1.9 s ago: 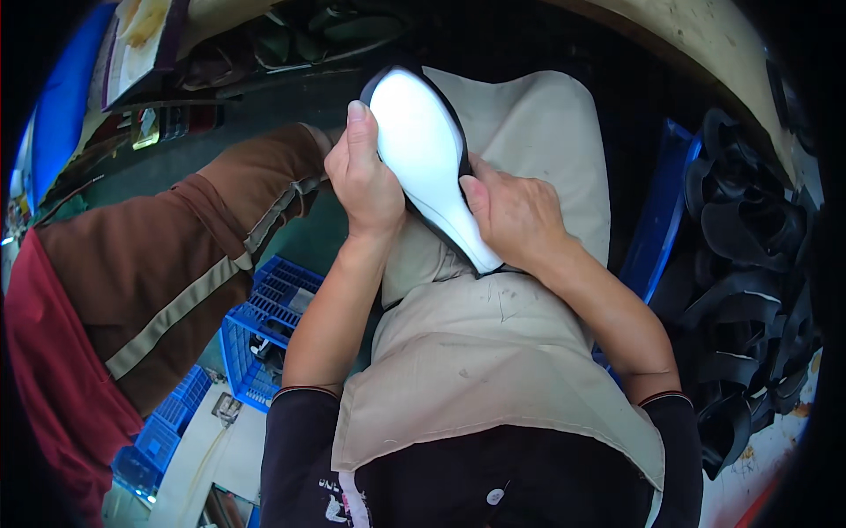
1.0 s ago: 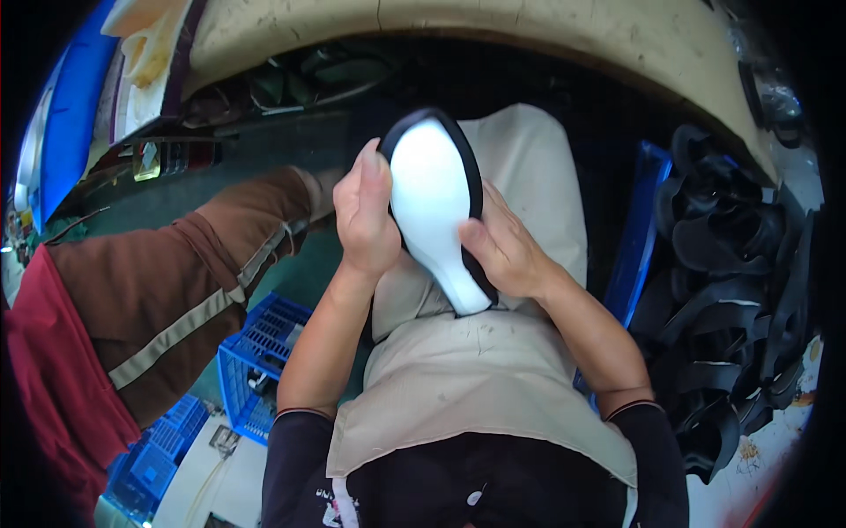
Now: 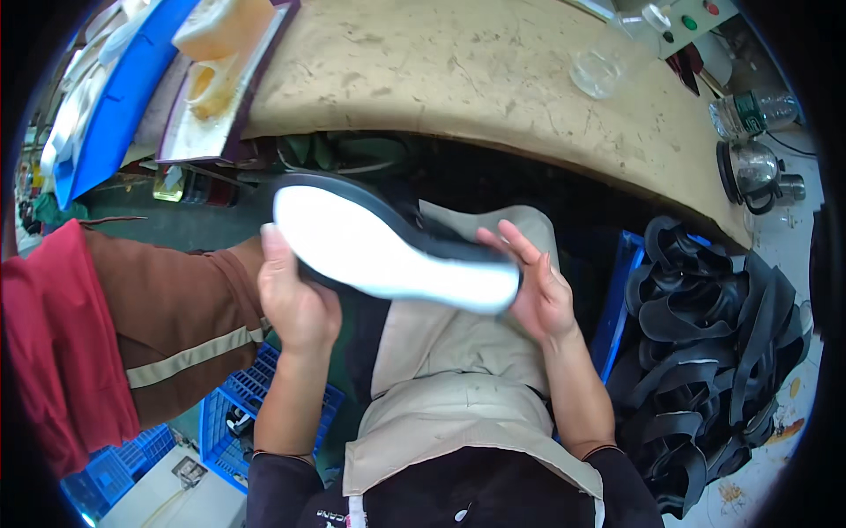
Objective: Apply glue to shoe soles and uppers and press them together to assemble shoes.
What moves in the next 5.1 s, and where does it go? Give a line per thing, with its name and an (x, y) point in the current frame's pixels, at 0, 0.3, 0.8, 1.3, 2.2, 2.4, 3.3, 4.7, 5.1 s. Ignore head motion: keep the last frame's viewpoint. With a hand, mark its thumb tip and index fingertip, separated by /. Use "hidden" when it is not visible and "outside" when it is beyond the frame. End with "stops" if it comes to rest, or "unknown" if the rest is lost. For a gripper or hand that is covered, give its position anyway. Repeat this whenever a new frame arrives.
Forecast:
black wedge sandal with white sole: (390, 251) (500, 286) (462, 305) (489, 303) (523, 298) (520, 300) (524, 318) (464, 295) (450, 296)
left hand: (279, 231)/(307, 212) (352, 287)/(377, 258) (457, 314)/(450, 226) (479, 316)/(472, 226) (512, 316)/(522, 228) (512, 312)/(520, 227) (501, 352)/(534, 244) (435, 271)/(449, 218) (421, 258)/(428, 212)
right hand: (513, 236)/(480, 210) (536, 203)/(498, 186) (487, 268)/(473, 232) (522, 264)/(517, 256) (557, 271)/(554, 255) (558, 271)/(556, 263) (535, 313)/(494, 273) (476, 273)/(450, 215) (448, 260)/(438, 211)

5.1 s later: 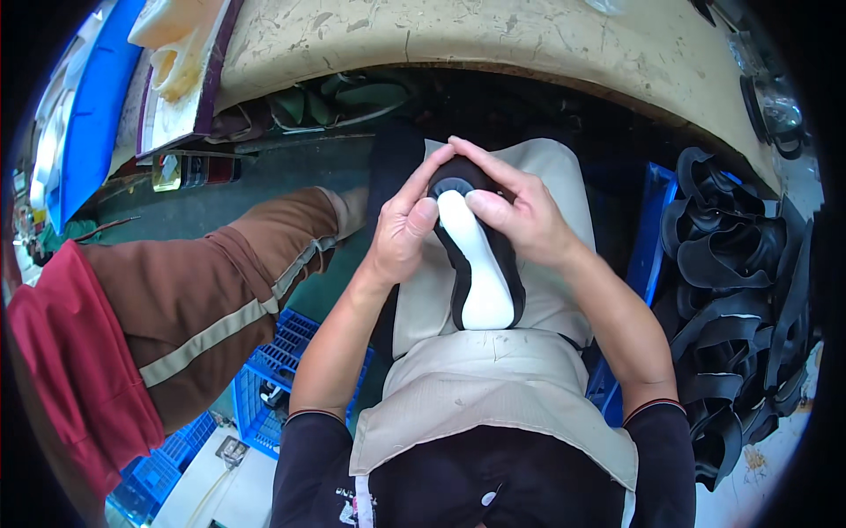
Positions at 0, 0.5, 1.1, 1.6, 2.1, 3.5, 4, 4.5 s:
black wedge sandal with white sole: (476, 247) (450, 249) (406, 244) (398, 247) (430, 227) (420, 336) hidden hidden
left hand: (438, 201)/(444, 146) (412, 198)/(414, 168) (412, 251)/(359, 178) (388, 249)/(335, 193) (397, 220)/(339, 161) (337, 309)/(331, 290) unknown
right hand: (472, 203)/(456, 144) (455, 207)/(449, 176) (459, 275)/(457, 241) (415, 258)/(413, 221) (459, 154)/(445, 185) (431, 379)/(476, 324) (472, 379)/(483, 325) (735, 443)/(747, 390)

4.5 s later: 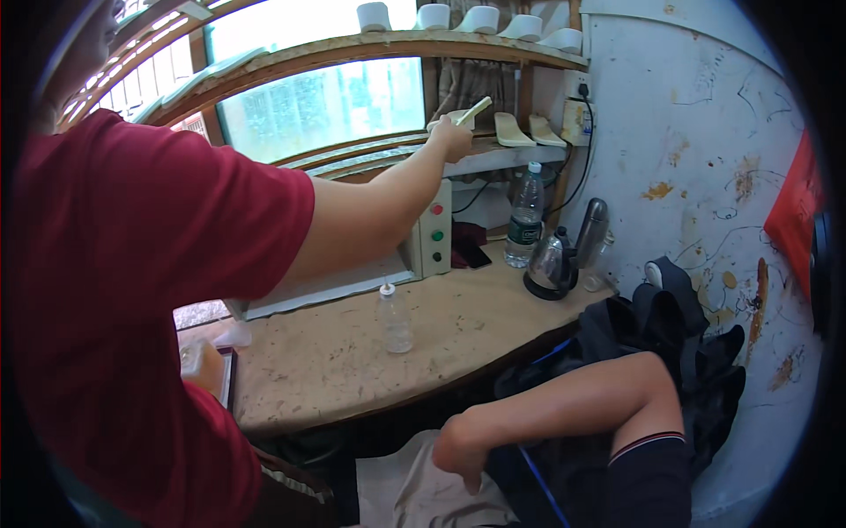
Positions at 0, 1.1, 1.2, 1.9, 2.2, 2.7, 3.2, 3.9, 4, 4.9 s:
black shoe upper with pale insole: hidden (595, 427) (600, 429) (569, 472) (551, 463) (458, 459) (340, 448) (357, 446) (364, 457) (316, 476)
black shoe upper: hidden (677, 449) (726, 428) (566, 304) (492, 279) (490, 295) stops
white wedge sole: hidden hidden hidden hidden hidden hidden (326, 19) (302, 94) (260, 241) (358, 442)
left hand: outside/(358, 526) (596, 447)/(602, 413) (596, 449)/(604, 416) (549, 483)/(563, 474) (538, 480)/(551, 476) (445, 460)/(455, 455) (339, 455)/(341, 439) (329, 418)/(338, 409) (343, 427)/(348, 418) (289, 466)/(288, 456)
right hand: (475, 486)/(469, 466) (669, 420)/(668, 389) (725, 392)/(727, 352) (535, 261)/(527, 245) (515, 295)/(512, 277) (575, 460)/(561, 419) (299, 32)/outside (298, 111)/(340, 51) (294, 272)/(318, 181) (377, 450)/(362, 442)

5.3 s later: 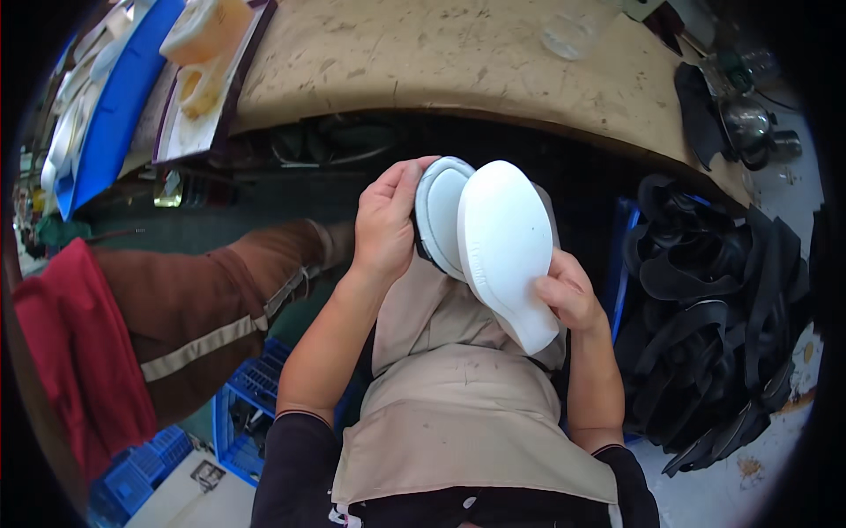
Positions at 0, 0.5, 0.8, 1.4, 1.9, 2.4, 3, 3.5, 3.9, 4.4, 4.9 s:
black shoe upper with pale insole: (442, 218) (419, 247) (419, 231) (457, 213) (469, 227) (449, 232) (446, 248) (444, 250) (442, 250) (441, 256) (438, 249)
white wedge sole: (509, 251) (469, 253) (465, 240) (453, 261) (461, 274) (500, 240) (485, 238) (478, 235) (476, 237) (480, 245) (476, 238)
left hand: (412, 166)/(437, 161) (413, 183)/(438, 179) (410, 178)/(435, 174) (390, 209)/(415, 195) (392, 225)/(413, 199) (417, 186)/(424, 164) (416, 174)/(444, 172) (420, 173)/(448, 173) (420, 173)/(446, 170) (427, 192)/(451, 183) (442, 241)/(457, 241)
right hand: (533, 279)/(505, 256) (495, 262)/(480, 260) (486, 255)/(473, 249) (474, 270)/(483, 273) (505, 289)/(478, 275) (541, 242)/(490, 198) (492, 264)/(483, 226) (489, 260)/(477, 225) (485, 267)/(477, 224) (490, 288)/(479, 222) (492, 275)/(468, 230)

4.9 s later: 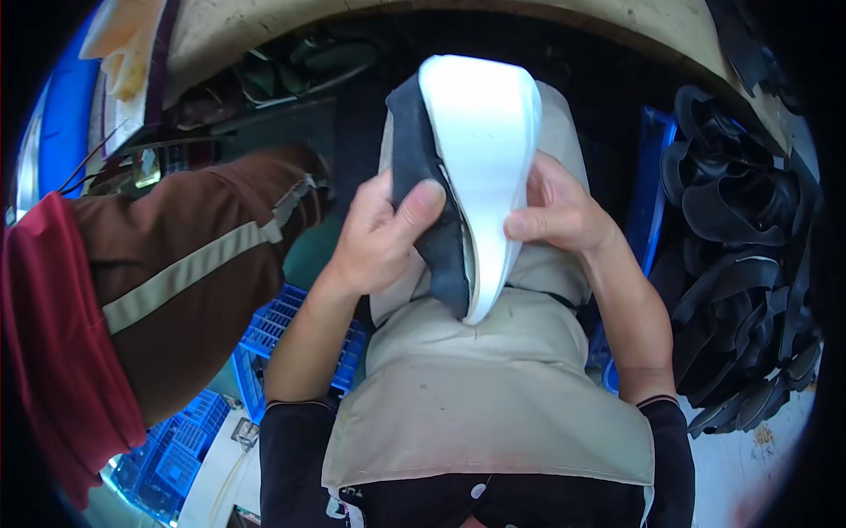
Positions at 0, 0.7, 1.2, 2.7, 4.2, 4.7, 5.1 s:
black shoe upper with pale insole: (426, 191) (427, 212) (419, 201) (472, 163) (375, 113) (316, 168) (309, 171)
white wedge sole: (482, 172) (481, 189) (467, 179) (411, 142) (335, 13) (302, 26) (301, 44)
left hand: (428, 183)/(453, 177) (444, 227)/(456, 220) (435, 217)/(449, 202) (418, 154)/(419, 139) (385, 128)/(309, 45) (300, 156)/(277, 83) (315, 175)/(279, 81)
right hand: (508, 229)/(471, 158) (487, 261)/(461, 171) (458, 249)/(456, 163) (464, 193)/(456, 164) (428, 91)/outside unknown

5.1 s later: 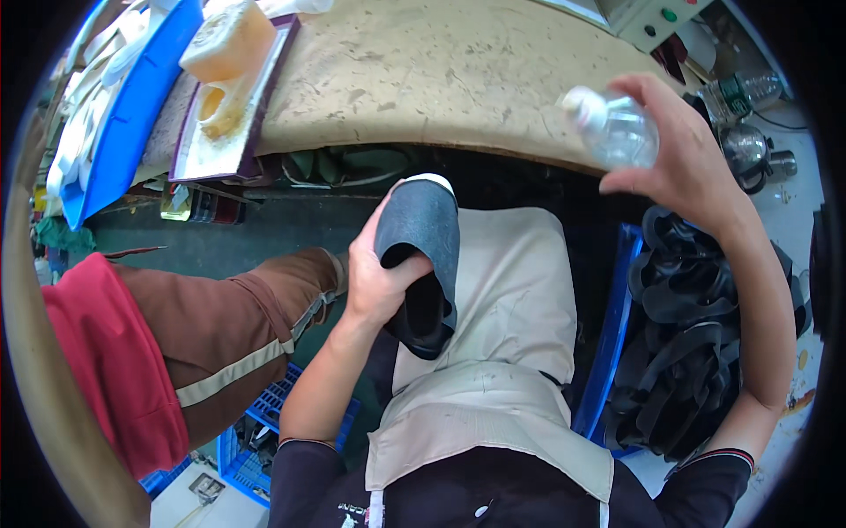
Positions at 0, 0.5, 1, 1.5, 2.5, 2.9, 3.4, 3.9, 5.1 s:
black shoe upper with pale insole: (420, 261) (437, 255) (460, 261) (468, 269) (458, 271) (456, 264) (458, 244) (474, 233) (491, 274)
white wedge sole: (430, 181) (451, 186) (468, 204) (473, 218) (473, 219) (473, 207) (472, 161) (472, 170) (484, 230)
clear plastic bottle with needle nozzle: (617, 131) (591, 224) (603, 225) (588, 231) (586, 214) (589, 214) (654, 79) (615, 65) hidden
left hand: (427, 265)/(407, 198) (449, 270)/(424, 192) (470, 277)/(446, 203) (466, 287)/(456, 214) (468, 290)/(453, 220) (468, 280)/(453, 209) (469, 254)/(445, 169) (475, 239)/(446, 182) (468, 263)/(471, 237)
right hand: (618, 174)/(615, 83) (610, 239)/(581, 184) (625, 241)/(595, 191) (610, 248)/(577, 198) (607, 230)/(578, 185) (606, 227)/(578, 186) (646, 104)/(647, 51) (517, 241)/(543, 166) (502, 257)/(507, 229)

